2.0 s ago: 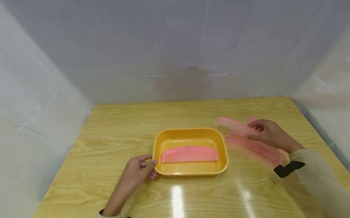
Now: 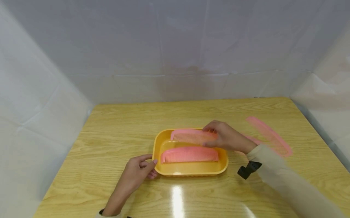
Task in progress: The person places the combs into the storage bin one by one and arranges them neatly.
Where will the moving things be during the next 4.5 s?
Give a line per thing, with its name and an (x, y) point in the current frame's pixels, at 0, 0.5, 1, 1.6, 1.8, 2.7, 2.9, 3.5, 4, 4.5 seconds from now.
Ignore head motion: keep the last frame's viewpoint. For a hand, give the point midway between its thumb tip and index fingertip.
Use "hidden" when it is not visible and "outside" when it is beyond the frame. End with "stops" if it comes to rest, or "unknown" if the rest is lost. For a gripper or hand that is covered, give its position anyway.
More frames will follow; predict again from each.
pink comb: (194, 136) (189, 142) (188, 146) (189, 152) stops
right hand: (197, 137) (191, 142) (189, 146) (187, 149) (187, 150) (197, 141) (202, 138) (217, 133) (231, 135) unknown

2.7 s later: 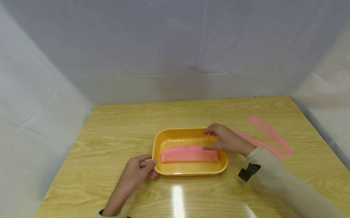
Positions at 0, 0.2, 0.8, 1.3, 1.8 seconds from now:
right hand: (197, 141) (202, 138) (217, 133) (231, 134) unknown

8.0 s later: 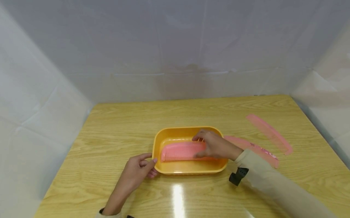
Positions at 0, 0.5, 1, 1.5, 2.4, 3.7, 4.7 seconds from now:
right hand: (188, 148) (193, 143) (205, 136) (221, 134) (242, 143) (244, 148) unknown

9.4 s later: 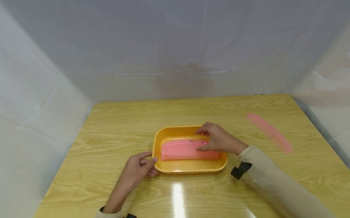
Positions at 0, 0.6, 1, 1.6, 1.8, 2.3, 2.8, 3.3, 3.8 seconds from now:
right hand: (191, 141) (210, 130) (226, 127) (250, 129) (254, 129) (259, 130) stops

